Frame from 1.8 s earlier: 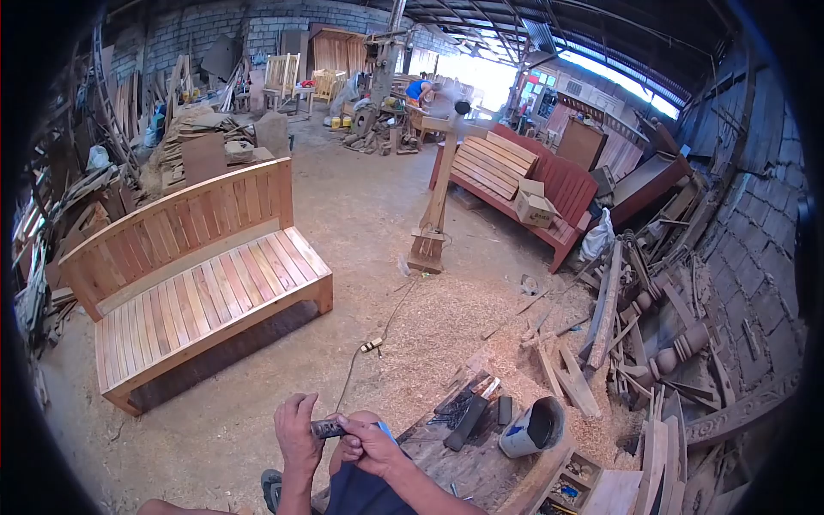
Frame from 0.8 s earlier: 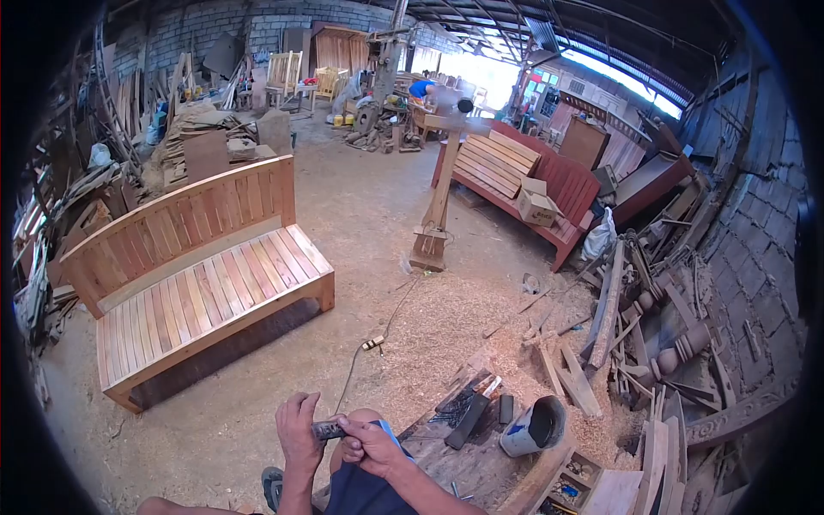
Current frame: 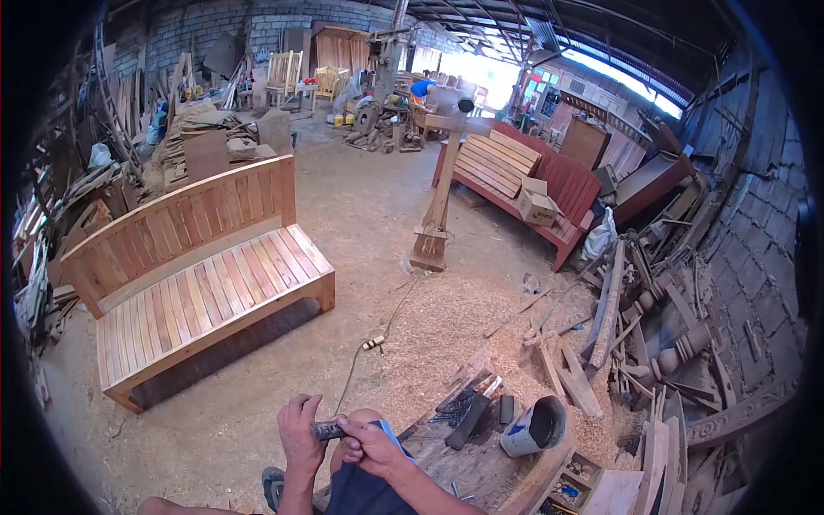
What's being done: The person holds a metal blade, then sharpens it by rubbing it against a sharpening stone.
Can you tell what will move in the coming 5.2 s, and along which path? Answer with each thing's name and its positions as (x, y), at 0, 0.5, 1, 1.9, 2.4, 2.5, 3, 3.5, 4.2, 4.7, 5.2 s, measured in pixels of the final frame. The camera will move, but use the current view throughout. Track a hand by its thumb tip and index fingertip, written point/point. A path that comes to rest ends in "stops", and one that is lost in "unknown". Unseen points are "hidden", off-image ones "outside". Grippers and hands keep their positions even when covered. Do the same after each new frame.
small dark metal blade: (330, 430) (331, 432) (331, 434) (339, 425) (347, 425) (350, 421) (375, 423) (539, 405) (541, 410) (542, 413) (523, 397)
left hand: (330, 422)/(319, 399) (328, 422)/(319, 401) (330, 423)/(320, 402) (330, 418)/(315, 403) (330, 414)/(320, 403) (335, 414)/(323, 402) (370, 420)/(358, 405) (380, 293)/(363, 278) (259, 400)/(252, 386) (261, 433)/(258, 418) (249, 436)/(243, 423)
right hand: (345, 421)/(338, 428) (347, 422)/(339, 428) (347, 424)/(346, 434) (356, 416)/(352, 425) (363, 416)/(358, 425) (367, 415)/(361, 423) (394, 419)/(384, 425) (550, 389)/(548, 389) (530, 436)/(529, 432) (536, 424)/(537, 423) (524, 396)/(523, 390)

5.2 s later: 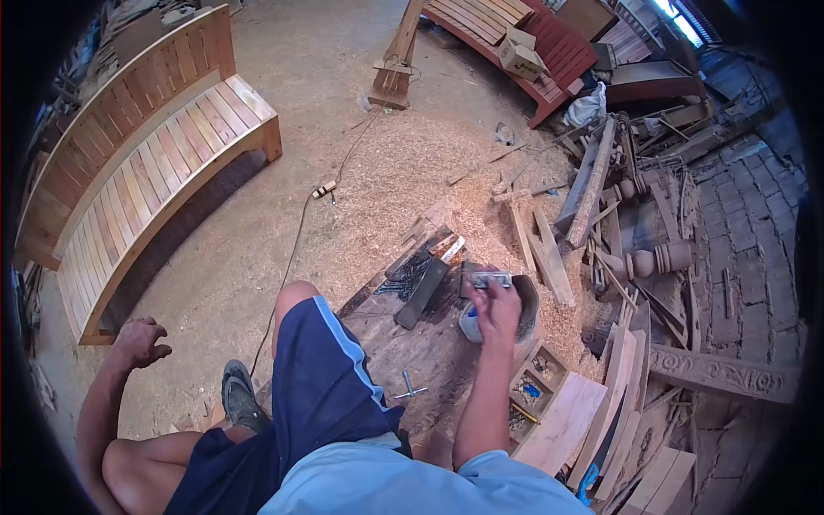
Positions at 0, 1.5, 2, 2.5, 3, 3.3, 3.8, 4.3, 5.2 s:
small dark metal blade: (491, 279) (448, 278) (446, 281) (458, 277) (459, 274) (450, 282) (444, 278) (449, 271) (444, 276)
right hand: (492, 279)/(492, 269) (447, 273)/(448, 267) (443, 279)/(441, 272) (467, 276)/(464, 264) (457, 271)/(460, 264) (450, 275)/(460, 264) (438, 275)/(457, 265) stops

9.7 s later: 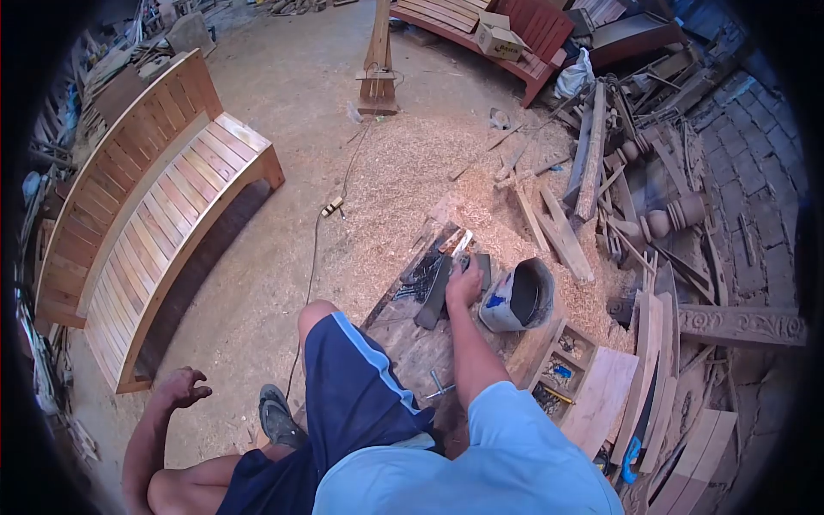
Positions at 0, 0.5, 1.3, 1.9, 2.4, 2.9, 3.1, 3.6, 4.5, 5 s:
small dark metal blade: (461, 264) (455, 284) (457, 263) (451, 273) (460, 267) (449, 279) (457, 269) (448, 277) (456, 273) (458, 271)

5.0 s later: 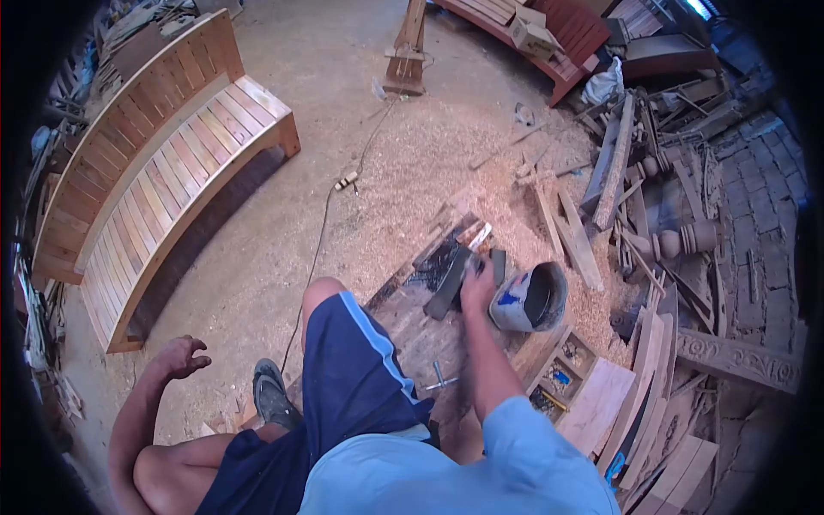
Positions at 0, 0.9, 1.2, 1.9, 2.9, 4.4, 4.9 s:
small dark metal blade: (475, 264) (465, 273) (468, 267) (462, 282) (470, 273) (476, 260) (470, 265)

